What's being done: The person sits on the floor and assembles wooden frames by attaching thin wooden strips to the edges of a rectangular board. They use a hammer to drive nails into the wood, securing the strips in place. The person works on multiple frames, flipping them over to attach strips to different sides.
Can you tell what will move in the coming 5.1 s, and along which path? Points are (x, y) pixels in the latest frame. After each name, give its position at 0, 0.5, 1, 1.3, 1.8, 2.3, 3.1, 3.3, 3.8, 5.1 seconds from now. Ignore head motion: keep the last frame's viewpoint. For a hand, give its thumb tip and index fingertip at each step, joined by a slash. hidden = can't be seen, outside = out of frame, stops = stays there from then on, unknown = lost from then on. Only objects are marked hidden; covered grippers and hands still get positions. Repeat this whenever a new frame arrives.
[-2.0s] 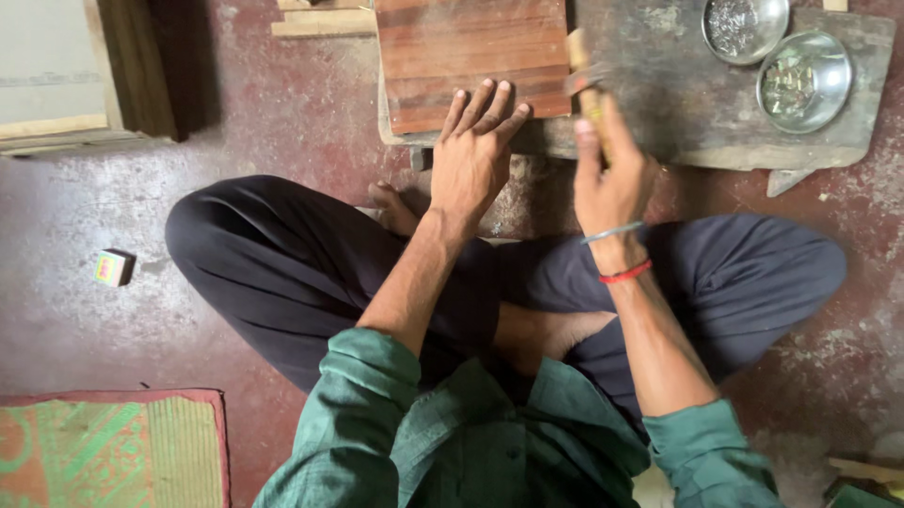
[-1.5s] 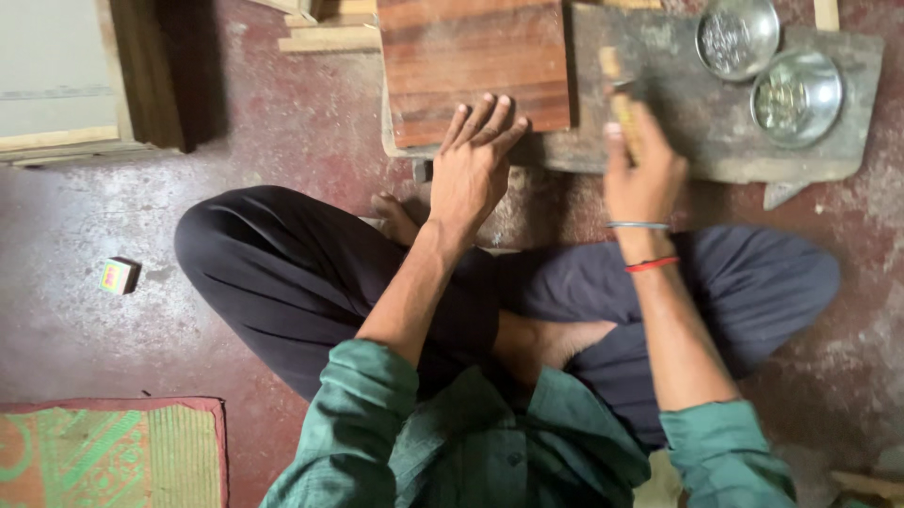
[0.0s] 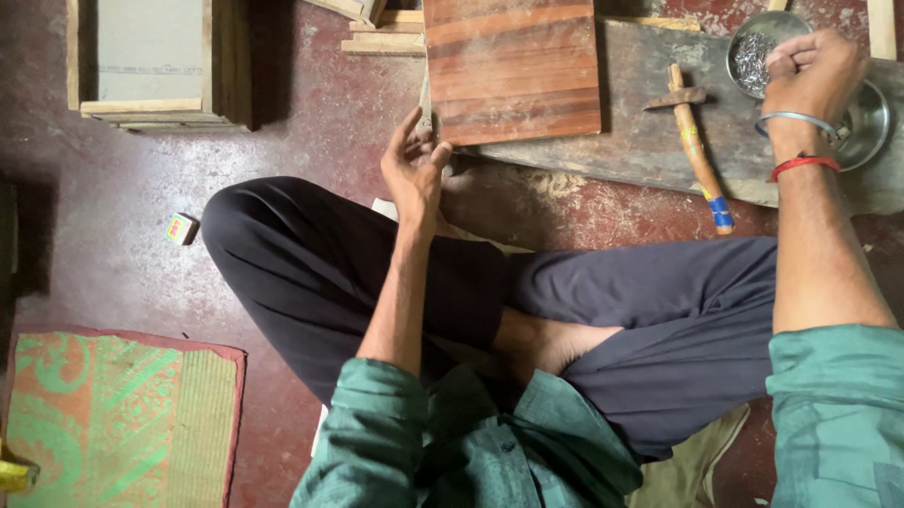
reddish-brown wood-grain board: (511, 59) (505, 52) (500, 57) (502, 61) (513, 69) (543, 73) (545, 80) (545, 81) (545, 83) (548, 121)
left hand: (445, 148)/(416, 111) (444, 163)/(425, 143) (434, 156)/(427, 140) (434, 150)/(427, 140) (441, 151)/(435, 142) (456, 145)/(452, 132) (455, 144)/(453, 134) (455, 144)/(453, 135) (455, 144)/(454, 134) (463, 149)/(462, 137)
right hand: (783, 68)/(779, 62) (756, 56)/(765, 47) (595, 104)/(599, 99) (593, 112)/(597, 107) (604, 117)/(608, 114) (619, 136)/(623, 133) (614, 141)/(620, 137) (614, 140)/(619, 138) (614, 142)/(620, 139) (627, 143)/(633, 142)

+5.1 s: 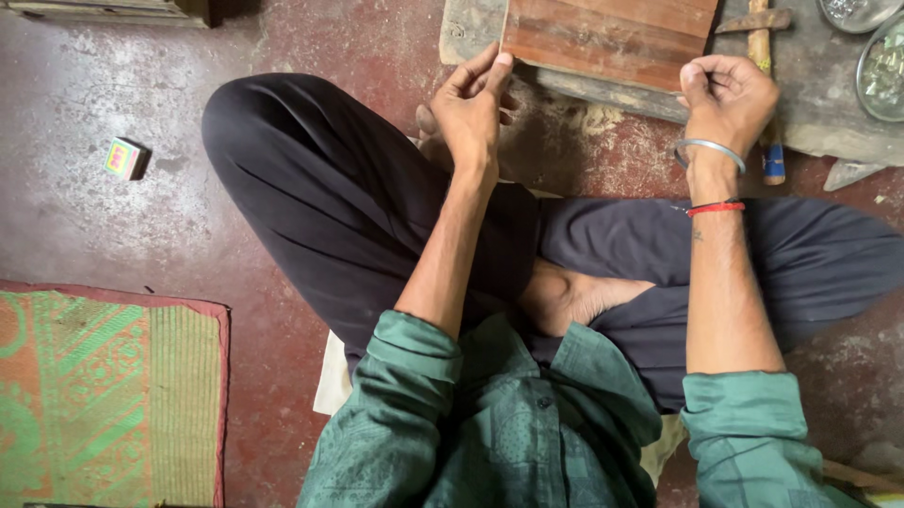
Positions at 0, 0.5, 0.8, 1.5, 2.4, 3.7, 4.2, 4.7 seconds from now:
reddish-brown wood-grain board: (607, 28) (610, 20) outside outside outside outside outside outside
left hand: (500, 59)/(493, 44) (500, 60)/(492, 47) (505, 44)/(493, 32) (505, 71)/(496, 60) (507, 78)/(499, 68) (508, 76)/(522, 51) (501, 83)/(522, 55) (501, 83)/(524, 55)
right hand: (686, 64)/(694, 63) (687, 66)/(693, 65) (695, 61)/(697, 59) (691, 77)/(701, 71) (685, 82)/(696, 73) (686, 81)/(696, 77) (697, 70)/(707, 64) (595, 60)/(599, 40)

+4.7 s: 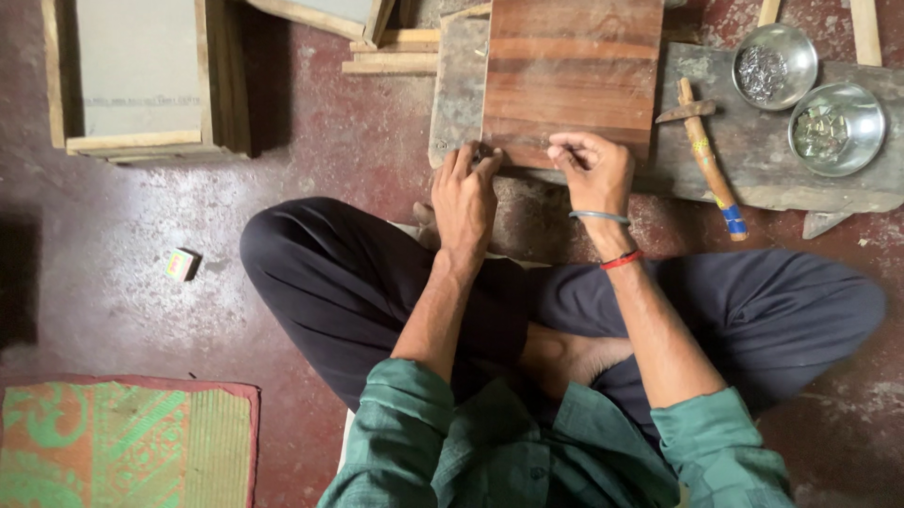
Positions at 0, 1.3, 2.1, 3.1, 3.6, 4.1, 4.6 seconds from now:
wooden-handled hammer with blue tape: (703, 152) (703, 152) (703, 152) (703, 152) (703, 152) (713, 133) (555, 163)
left hand: (479, 176)/(495, 154) (492, 164)/(490, 147) (499, 161)/(491, 149) (506, 161)/(492, 152) (509, 161)/(499, 155) (514, 160)/(501, 152) (517, 161)/(502, 154)
right hand: (553, 151)/(554, 137) (508, 145)/(497, 123) (507, 149)/(512, 110) (509, 151)/(513, 112) (691, 156)/(722, 129) (711, 133)/(718, 111) (549, 157)/(547, 151)

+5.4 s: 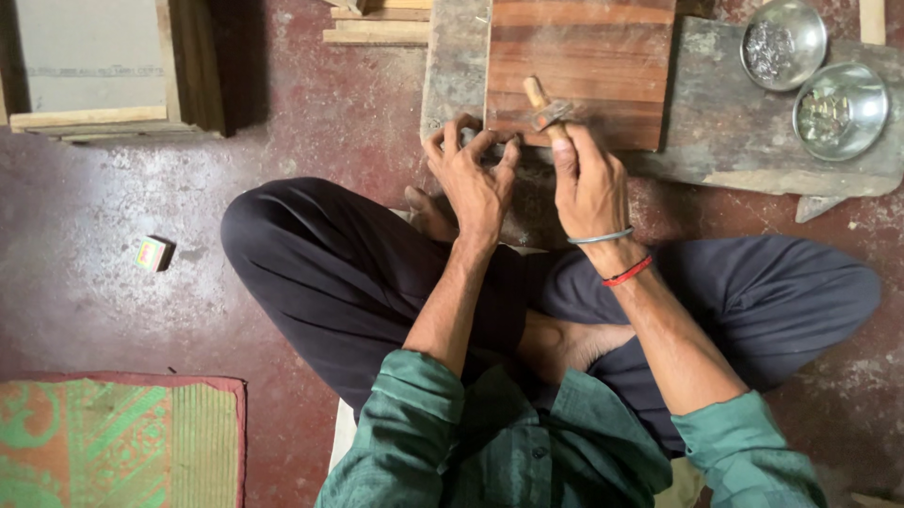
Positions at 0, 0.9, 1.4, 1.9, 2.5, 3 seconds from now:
wooden-handled hammer with blue tape: (564, 147) (548, 154) (554, 147) (548, 151) (545, 154) (591, 158)
left hand: (515, 148)/(501, 138) (517, 150)/(504, 142) (516, 151)/(502, 140) (515, 150)/(502, 138) (515, 150)/(503, 141) (495, 149)/(497, 135)
right hand: (557, 141)/(554, 131) (544, 145)/(545, 140) (545, 142)/(543, 135) (546, 141)/(544, 136) (541, 146)/(541, 138) (573, 169)/(576, 147)

